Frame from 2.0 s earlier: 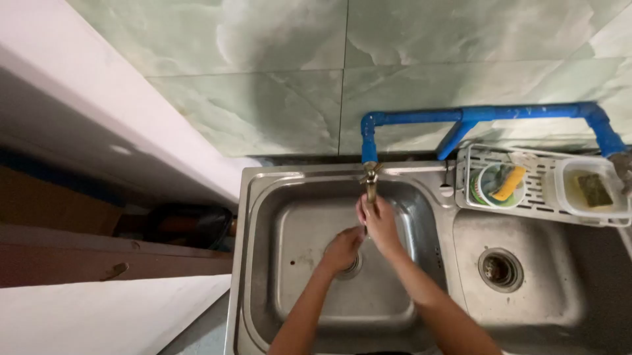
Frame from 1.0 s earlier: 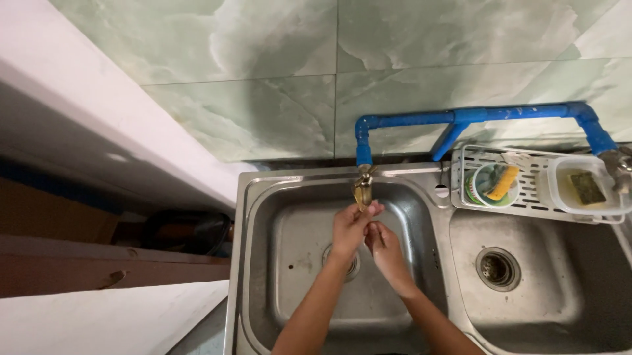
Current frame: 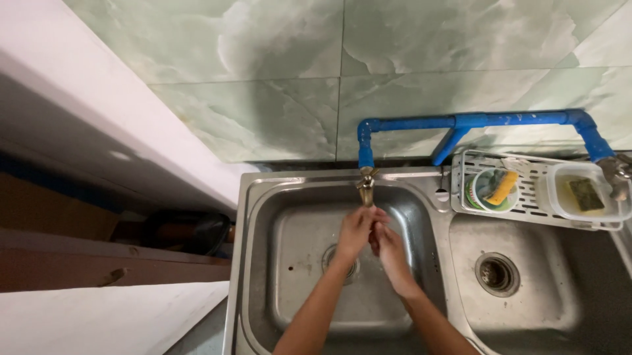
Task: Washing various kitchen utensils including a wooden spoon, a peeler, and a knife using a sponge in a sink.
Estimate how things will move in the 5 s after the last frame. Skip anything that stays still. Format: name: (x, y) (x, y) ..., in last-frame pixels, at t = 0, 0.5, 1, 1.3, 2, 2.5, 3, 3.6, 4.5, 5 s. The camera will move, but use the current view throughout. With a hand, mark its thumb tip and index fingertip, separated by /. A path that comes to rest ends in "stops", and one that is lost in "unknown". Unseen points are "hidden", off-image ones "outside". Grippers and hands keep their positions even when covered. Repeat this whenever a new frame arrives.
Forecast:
small gold butter knife: (371, 219) (371, 223) (370, 226) (365, 205) (364, 208) (363, 213) (357, 211) (359, 212) (359, 218) (357, 222)
left hand: (371, 208)/(381, 214) (367, 207)/(372, 201) (364, 199)/(370, 206) (364, 206)/(377, 216) (360, 207)/(367, 223) (360, 232)/(366, 222) (359, 216)/(359, 213) (362, 218)/(363, 220) (356, 226)/(358, 220) (357, 228)/(357, 222)
right hand: (381, 223)/(371, 238) (376, 231)/(368, 243) (374, 236)/(368, 243) (371, 220)/(363, 217) (361, 201)/(352, 203) (359, 207)/(353, 203) (359, 212)/(354, 204) stops

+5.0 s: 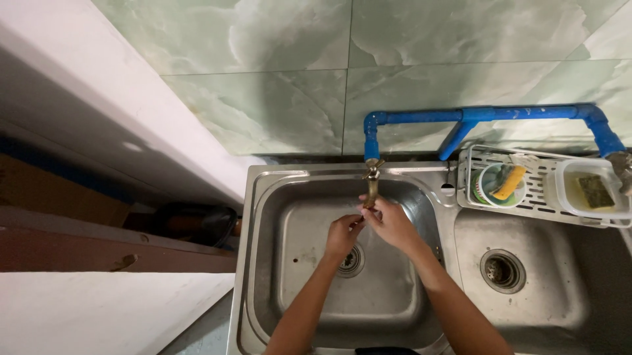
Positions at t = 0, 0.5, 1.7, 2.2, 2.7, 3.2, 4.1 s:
left hand: (363, 223)/(362, 217) (364, 222)/(363, 218) (365, 222)/(363, 216) (365, 222)/(364, 214) (364, 221)/(364, 216) (342, 191)/(338, 180) (359, 179)/(362, 172)
right hand: (363, 211)/(362, 199) (361, 213)/(361, 206) (361, 216)/(359, 209) (361, 216)/(361, 208) (361, 216)/(360, 210) (363, 204)/(359, 202) (378, 186)/(363, 183)

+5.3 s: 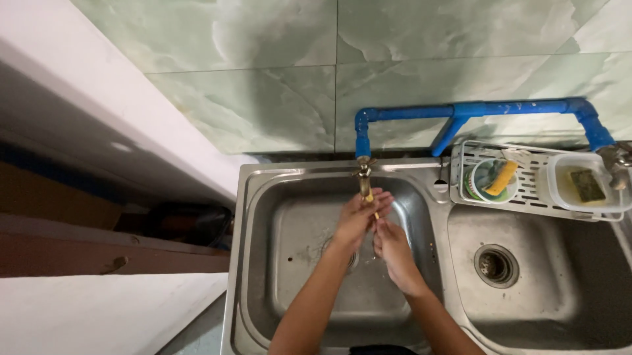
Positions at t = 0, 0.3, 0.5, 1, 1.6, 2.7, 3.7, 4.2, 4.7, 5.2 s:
small gold butter knife: (375, 213) (373, 217) (364, 222) (353, 218) (359, 216) hidden (360, 224) (368, 219) (364, 213) (360, 214)
left hand: (373, 199)/(377, 191) (371, 197)/(376, 197) (354, 185)/(365, 199) (355, 190)/(360, 211) (360, 213)/(365, 222) (366, 217)/(365, 213) (354, 196)/(360, 196) (371, 208)/(374, 206) (331, 173)/(328, 170) (356, 178)/(374, 159)
right hand: (382, 220)/(375, 232) (379, 225)/(373, 237) (372, 234)/(364, 247) (380, 206)/(372, 209) (353, 193)/(348, 192) (354, 188)/(347, 196) (359, 209)/(353, 216) (373, 230)/(364, 234) (363, 219)/(360, 217) (358, 220)/(357, 215)

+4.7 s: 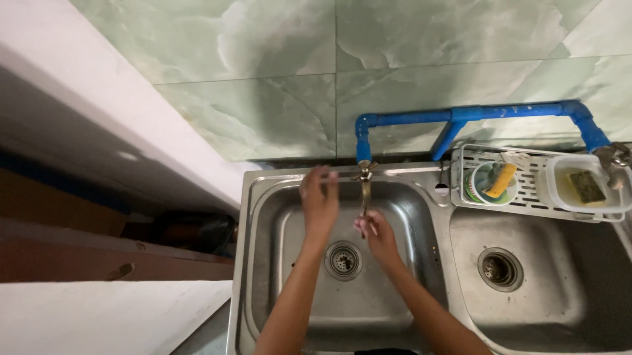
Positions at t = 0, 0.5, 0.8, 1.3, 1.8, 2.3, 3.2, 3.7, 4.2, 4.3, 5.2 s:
small gold butter knife: (364, 214) (360, 215) (360, 237) (372, 246) (447, 243) (414, 244) (579, 314) (460, 261) (426, 271) (418, 273) (436, 262)
left hand: (333, 173)/(330, 171) (357, 178)/(375, 159) (354, 172)/(378, 171) (356, 171)/(357, 159) (352, 222)/(360, 193) (346, 257)/(337, 244) (359, 277)/(354, 262) (338, 291)/(321, 267) (360, 340)/(355, 314) (370, 331)/(368, 304) (360, 285)/(362, 275)
right hand: (364, 220)/(360, 218) (359, 221)/(357, 216) (359, 245)/(357, 244) (374, 253)/(372, 245) (470, 267)/(457, 260) (431, 262)/(423, 258) (487, 280)/(477, 270) (476, 275)/(466, 272) (517, 326)/(499, 314) (495, 337)/(487, 337) (454, 278)/(448, 276)

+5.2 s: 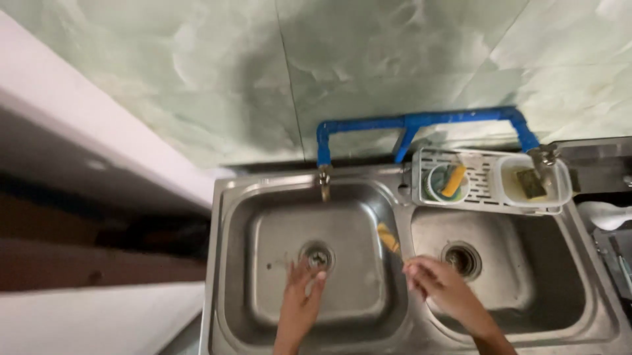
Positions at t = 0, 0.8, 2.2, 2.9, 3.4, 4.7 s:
small gold butter knife: (398, 253) (396, 242) (403, 300) outside outside outside
left hand: (326, 278)/(329, 269) (398, 230)/(393, 229) (337, 303)/(331, 282) outside outside outside
right hand: (414, 267)/(409, 267) (416, 268)/(400, 262) (432, 339)/(418, 345) outside outside outside

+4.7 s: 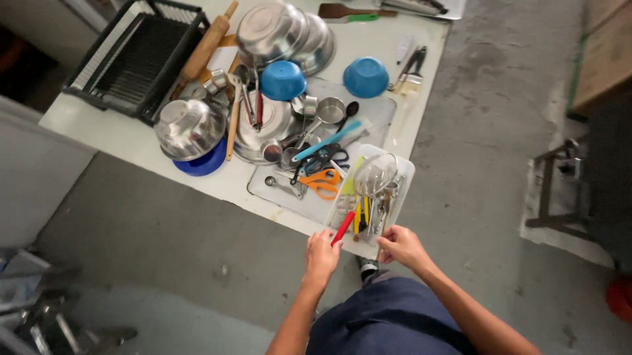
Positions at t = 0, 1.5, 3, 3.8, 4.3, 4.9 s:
left hand: (342, 243)/(331, 234) outside outside outside outside unknown
right hand: (379, 237)/(381, 241) (303, 330)/(298, 323) outside outside outside unknown

